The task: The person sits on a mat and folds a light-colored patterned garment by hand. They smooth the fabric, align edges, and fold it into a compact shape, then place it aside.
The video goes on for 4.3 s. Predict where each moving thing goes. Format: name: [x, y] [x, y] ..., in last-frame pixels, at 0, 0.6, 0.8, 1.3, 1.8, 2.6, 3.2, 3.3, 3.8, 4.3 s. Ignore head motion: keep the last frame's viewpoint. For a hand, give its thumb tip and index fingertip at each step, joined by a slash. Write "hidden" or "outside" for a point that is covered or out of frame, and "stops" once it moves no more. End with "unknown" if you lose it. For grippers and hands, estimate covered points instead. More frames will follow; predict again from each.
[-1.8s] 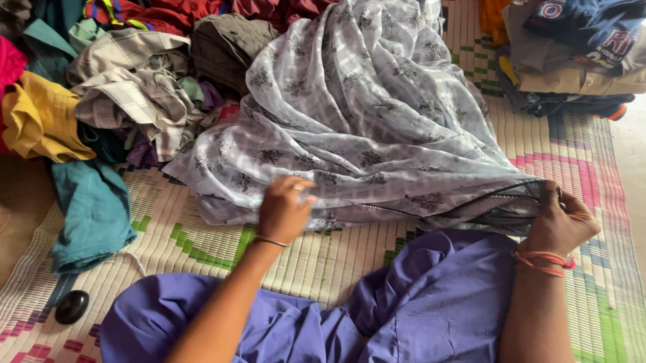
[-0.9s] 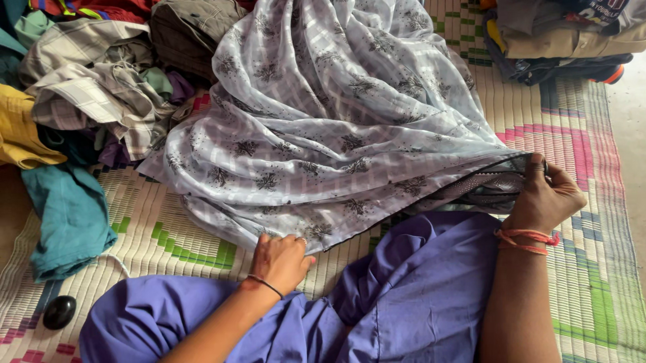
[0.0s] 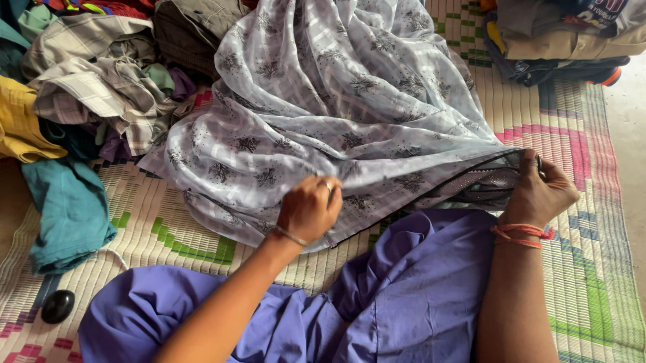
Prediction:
light gray floral patterned garment: [333, 126] [334, 124] [334, 122] [334, 115] [330, 125] [324, 126] [324, 122] [327, 120] [328, 119] [317, 121]
left hand: [337, 191]/[336, 190] [344, 252]/[341, 238] [340, 236]/[337, 230] [281, 205]/[294, 195] [310, 245]/[316, 243] [334, 246]/[327, 241] [312, 239]/[307, 241] [296, 223]/[292, 224] [289, 201]/[296, 194] [339, 207]/[350, 204]
right hand: [527, 150]/[530, 156] [527, 148]/[528, 156] [527, 149]/[527, 157] [519, 152]/[523, 155] [520, 155]/[526, 154] [524, 150]/[528, 152] [522, 148]/[527, 153] [522, 151]/[527, 152] [520, 153]/[528, 151] [350, 202]/[348, 198]

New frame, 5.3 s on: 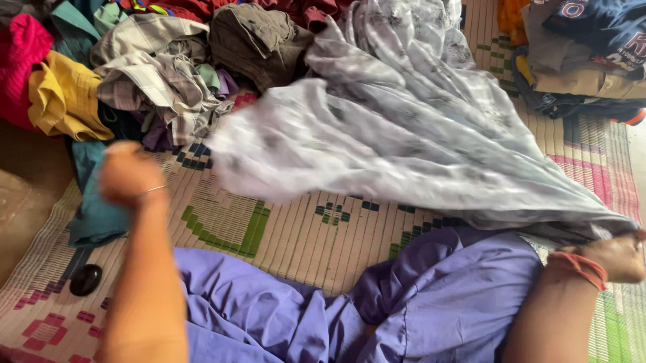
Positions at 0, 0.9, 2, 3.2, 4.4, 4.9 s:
light gray floral patterned garment: [399, 126] [419, 132] [408, 132] [396, 139] [360, 155] [358, 149]
left hand: [139, 155]/[136, 150] [232, 161]/[229, 157] [423, 190]/[432, 177] [190, 184]/[191, 182] [399, 270]/[392, 257] [361, 250]/[357, 254]
right hand: [636, 224]/[619, 224] [596, 188]/[590, 193] [581, 179]/[576, 185] [574, 179]/[582, 186] [460, 248]/[454, 176] [376, 254]/[393, 218]

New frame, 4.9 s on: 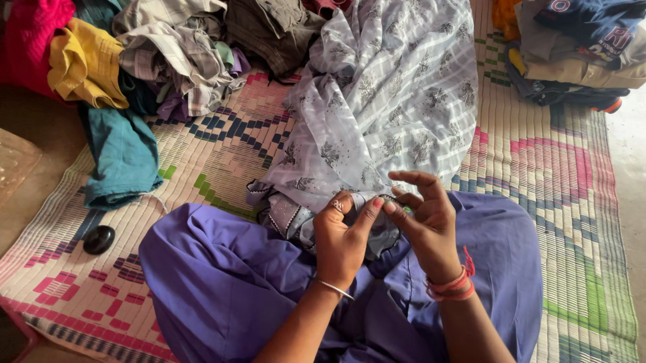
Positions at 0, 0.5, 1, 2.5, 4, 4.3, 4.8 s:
light gray floral patterned garment: [378, 111] [375, 112] [378, 112] [374, 109] [374, 111] [355, 121] [352, 124]
left hand: [378, 200]/[373, 206] [367, 199]/[369, 200] [388, 216]/[385, 215] [364, 209]/[359, 204] [211, 119]/[184, 91] [319, 184]/[311, 165] [451, 192]/[450, 170]
right hand: [389, 206]/[405, 175] [387, 226]/[393, 218] [388, 226]/[396, 215] [381, 217]/[380, 195] [537, 176]/[536, 178] [513, 172]/[510, 171] [493, 189]/[498, 181]

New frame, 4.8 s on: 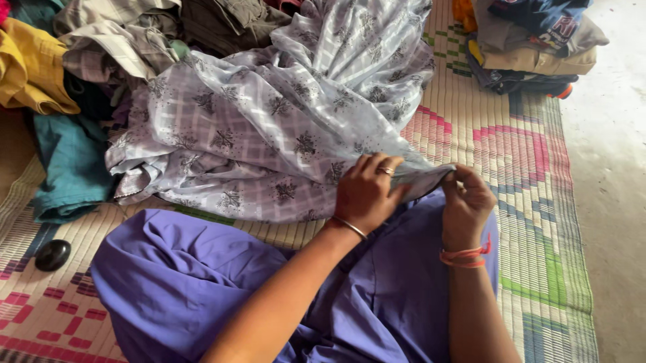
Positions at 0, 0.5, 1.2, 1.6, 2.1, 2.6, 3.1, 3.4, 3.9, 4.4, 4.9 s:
light gray floral patterned garment: [303, 121] [315, 106] [303, 127] [299, 126] [303, 130] [309, 120] [311, 129] [311, 128] [307, 131] [307, 127] [316, 134]
left hand: [401, 181]/[398, 160] [280, 115]/[280, 113] [426, 207]/[420, 188] [407, 195]/[411, 181] [414, 194]/[405, 177] [254, 185]/[255, 185] [289, 233]/[299, 211] [304, 218]/[309, 215] [308, 220]/[308, 214] [310, 218]/[310, 216] [290, 253]/[303, 244]
right hand: [445, 176]/[448, 167] [481, 174]/[477, 173] [469, 167]/[469, 165] [460, 172]/[461, 170] [464, 170]/[465, 168] [502, 164]/[498, 170] [503, 161]/[497, 171] [501, 160]/[496, 169] [499, 158]/[494, 164] stops

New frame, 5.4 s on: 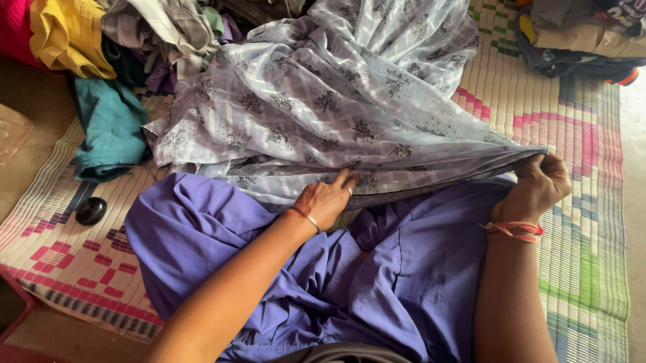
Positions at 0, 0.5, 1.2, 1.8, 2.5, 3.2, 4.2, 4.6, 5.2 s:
light gray floral patterned garment: [343, 106] [344, 105] [342, 103] [334, 100] [332, 105] [346, 107] [393, 113] [371, 95] [381, 105]
left hand: [333, 203]/[354, 173] [336, 196]/[353, 172] [315, 206]/[323, 195] [299, 200]/[302, 190] [348, 188]/[362, 178] [297, 149]/[302, 123] [305, 177]/[264, 124] [168, 85]/[167, 82] [202, 136]/[184, 122]
right hand: [541, 147]/[533, 153] [537, 149]/[533, 150] [541, 147]/[534, 151] [542, 148]/[541, 144] [448, 148]/[442, 123] [472, 149]/[470, 133] [562, 145]/[557, 141] [553, 164]/[554, 142] [553, 155]/[549, 142]

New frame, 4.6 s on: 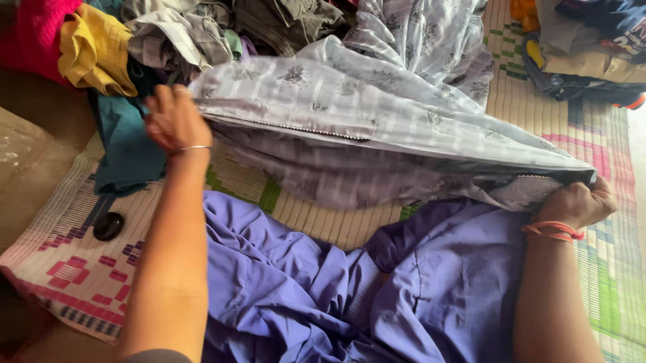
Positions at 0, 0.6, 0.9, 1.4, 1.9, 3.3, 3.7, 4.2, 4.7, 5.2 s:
light gray floral patterned garment: [389, 116] [396, 125] [401, 129] [398, 131] [398, 129] [394, 129] [393, 130] [394, 126] stops
left hand: [187, 103]/[187, 100] [217, 152]/[199, 137] [334, 180]/[334, 167] [364, 199]/[367, 199] [365, 168]/[373, 157] [374, 195]/[363, 181] [363, 175]/[363, 173] [364, 193]/[378, 182] [375, 197]/[376, 195] [389, 184]/[386, 186]
right hand: [571, 188]/[573, 166] [570, 178]/[567, 166] [576, 184]/[572, 168] [582, 177]/[578, 163] [580, 173]/[577, 163] stops

